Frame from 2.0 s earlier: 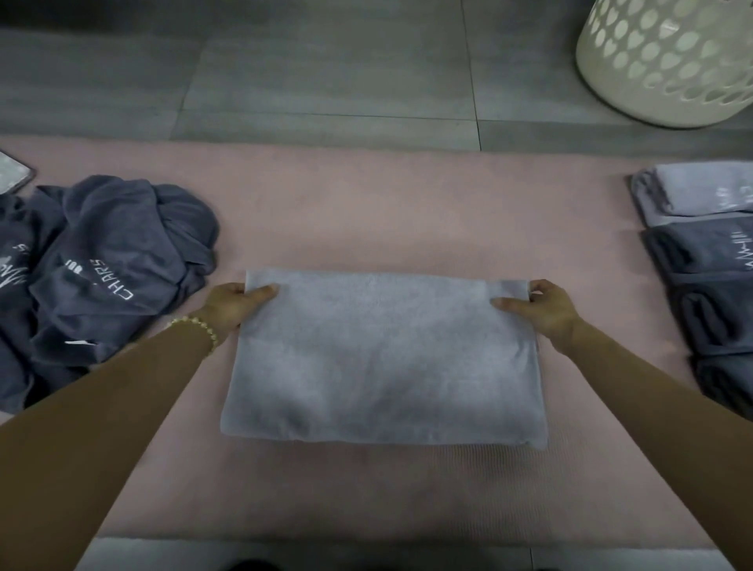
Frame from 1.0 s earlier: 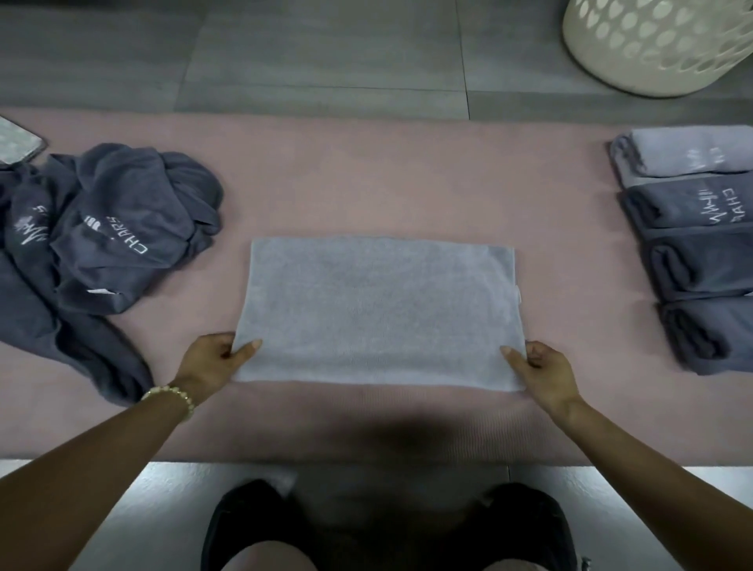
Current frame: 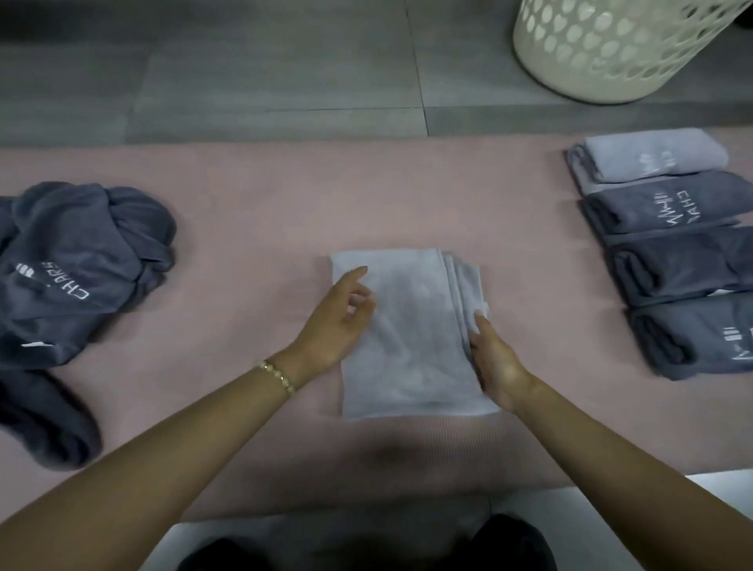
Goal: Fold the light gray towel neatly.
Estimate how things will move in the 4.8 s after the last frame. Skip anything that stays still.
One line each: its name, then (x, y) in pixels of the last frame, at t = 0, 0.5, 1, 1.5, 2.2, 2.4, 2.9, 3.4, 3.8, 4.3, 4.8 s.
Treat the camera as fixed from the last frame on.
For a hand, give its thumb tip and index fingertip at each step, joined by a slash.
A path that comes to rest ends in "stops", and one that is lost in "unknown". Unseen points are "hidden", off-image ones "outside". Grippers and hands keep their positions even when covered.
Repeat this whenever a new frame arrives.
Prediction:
light gray towel: (412, 334) (411, 339) (404, 351) (410, 362) (379, 279) (388, 314) (384, 318) (383, 353) (384, 336) (383, 340) (378, 343)
left hand: (375, 292)/(369, 265) (409, 352)/(401, 323) (418, 274)/(397, 251) (448, 308)/(445, 286) (307, 217)/(248, 139) (316, 282)/(267, 225) (339, 403)/(357, 336) (335, 340)/(320, 347) (308, 300)/(316, 299) (310, 305)/(298, 325) (328, 315)/(310, 350)
right hand: (472, 309)/(435, 329) (475, 342)/(476, 350) (470, 356)/(489, 348) (467, 346)/(473, 335) (458, 252)/(441, 246) (452, 293)/(460, 286) (394, 395)/(394, 338) (402, 351)/(411, 358) (424, 325)/(425, 314) (428, 311)/(457, 290) (389, 317)/(394, 315)

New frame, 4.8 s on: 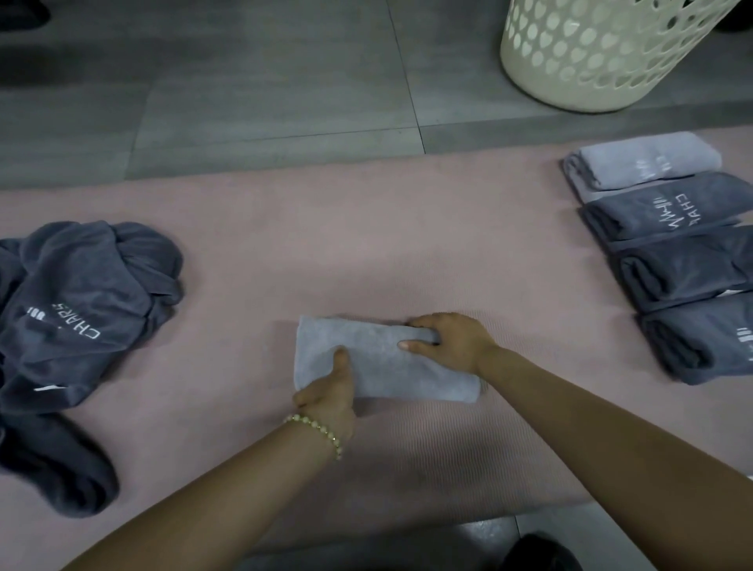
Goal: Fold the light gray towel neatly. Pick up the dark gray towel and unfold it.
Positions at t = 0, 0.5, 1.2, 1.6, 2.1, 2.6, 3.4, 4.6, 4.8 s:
light gray towel: (386, 359) (411, 311) (652, 202) (725, 90) (667, 133) (692, 128) stops
dark gray towel with logo: (92, 306) (92, 306) hidden hidden hidden hidden (59, 287) (13, 251) outside
left hand: (339, 340)/(322, 375) (412, 312)/(408, 305) (545, 191)/(512, 171) (542, 236)/(508, 194) (533, 242)/(508, 194) (531, 238)/(509, 198) (81, 345)/(67, 320) outside outside
right hand: (401, 338)/(405, 335) (427, 321)/(424, 329) (658, 207)/(636, 203) (727, 99)/(723, 99) (658, 144)/(654, 152) (642, 174)/(672, 174) (214, 300)/(218, 255) outside unknown

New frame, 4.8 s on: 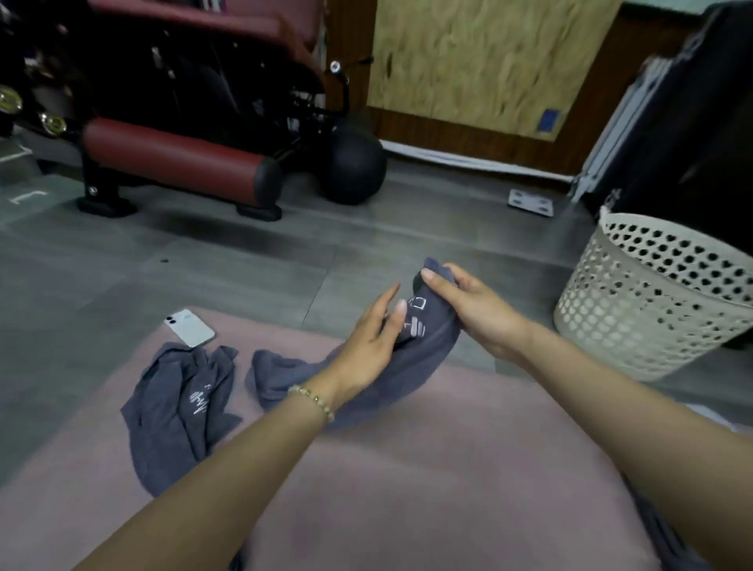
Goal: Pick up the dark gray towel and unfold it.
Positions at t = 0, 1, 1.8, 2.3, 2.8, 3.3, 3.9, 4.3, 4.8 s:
dark gray towel with logo: (382, 374) outside (599, 570) (579, 519) (508, 507) (515, 520) (502, 533) (474, 510) (486, 522)
left hand: (406, 303)/(402, 287) outside (613, 408)/(600, 430) (691, 389)/(669, 375) (594, 552)/(580, 521) (615, 562)/(596, 553) (373, 458)/(357, 436) (363, 461)/(350, 442) (371, 460)/(355, 469)
right hand: (419, 272)/(423, 284) outside/(727, 493) (750, 500)/(722, 515) (730, 492)/(727, 505) outside outside (452, 488)/(454, 467) (396, 468)/(404, 454) (417, 468)/(428, 484)

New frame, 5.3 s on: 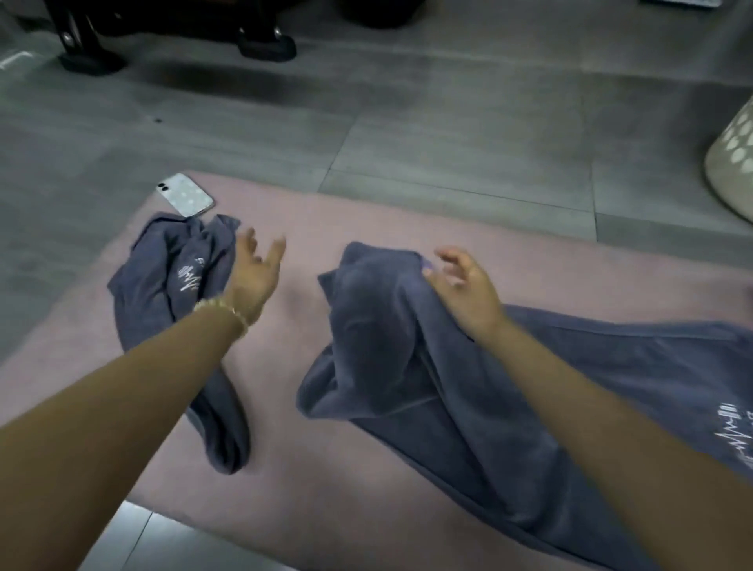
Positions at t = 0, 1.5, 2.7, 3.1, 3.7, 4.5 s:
dark gray towel with logo: (529, 430) (415, 407) (391, 405) (444, 403) (438, 420) (582, 446)
left hand: (279, 238)/(257, 232) (277, 357)/(262, 371) (199, 364)/(177, 375) (219, 402)/(215, 420) (165, 397)/(182, 402) (602, 461)/(616, 498)
right hand: (425, 270)/(432, 255) (317, 283)/(326, 263) (298, 281)/(300, 272) (331, 486)/(339, 454) (324, 493)/(325, 489) (638, 410)/(573, 412)

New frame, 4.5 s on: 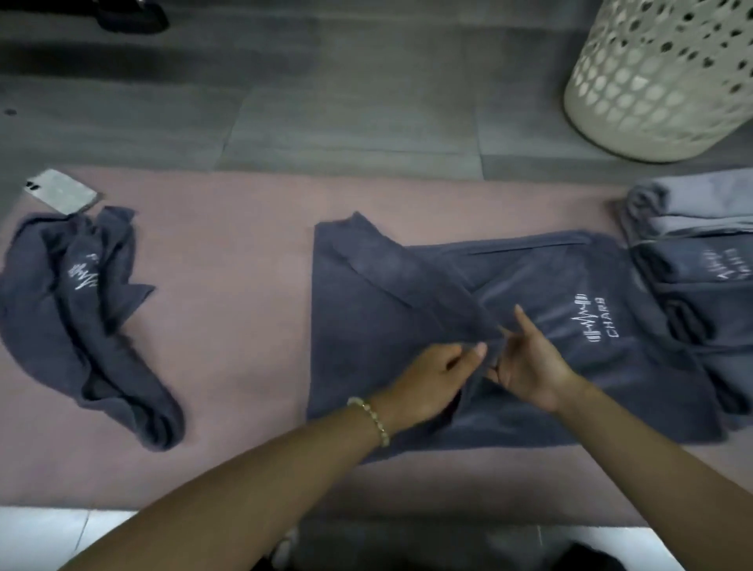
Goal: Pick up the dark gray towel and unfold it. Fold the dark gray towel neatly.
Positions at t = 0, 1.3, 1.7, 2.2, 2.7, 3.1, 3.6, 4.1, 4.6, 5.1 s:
dark gray towel with logo: (471, 341) (557, 362) (568, 363) (534, 343) (539, 379) (526, 394) (532, 396) (551, 379) (545, 388) (557, 384)
left hand: (480, 345)/(492, 370) (639, 294)/(611, 299) (650, 307)/(636, 278) (527, 260)/(488, 242) (495, 316)/(464, 350) (516, 306)/(509, 324) (547, 297)/(528, 310) (558, 293)/(577, 311) (594, 296)/(587, 319) (602, 285)/(605, 313)
right hand: (513, 305)/(466, 318) (662, 348)/(660, 364) (698, 364)/(703, 356) (625, 322)/(653, 312) (615, 341)/(616, 377) (532, 362)/(531, 352) (537, 365)/(545, 370) (608, 299)/(603, 303) (588, 321)/(578, 319) (603, 318)/(597, 312)

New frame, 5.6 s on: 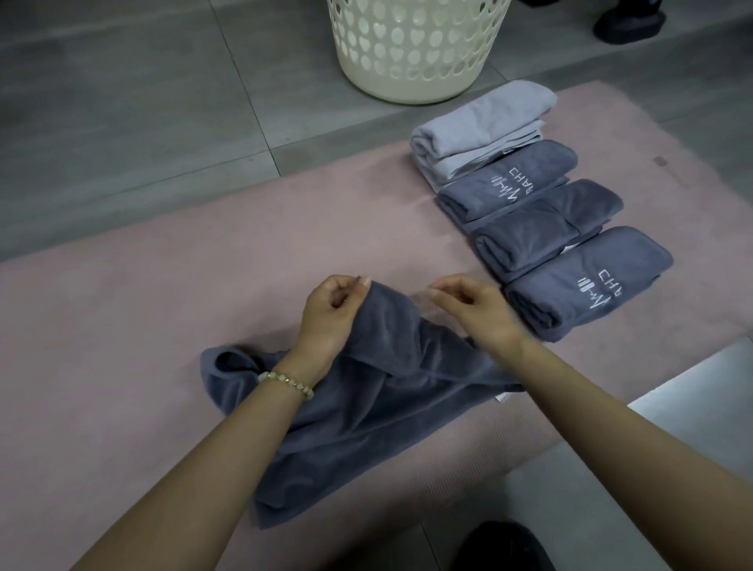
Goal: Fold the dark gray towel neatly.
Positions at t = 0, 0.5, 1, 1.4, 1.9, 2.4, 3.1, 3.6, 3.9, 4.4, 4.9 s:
dark gray towel with logo: (359, 394) (364, 381) (357, 373) (269, 333) hidden (241, 418) (282, 396) (271, 398) stops
left hand: (367, 278)/(368, 288) (332, 248)/(334, 249) (300, 269)/(281, 282) outside unknown
right hand: (429, 293)/(428, 290) (484, 342)/(490, 328) (494, 341)/(505, 349) (554, 216)/(539, 235) unknown

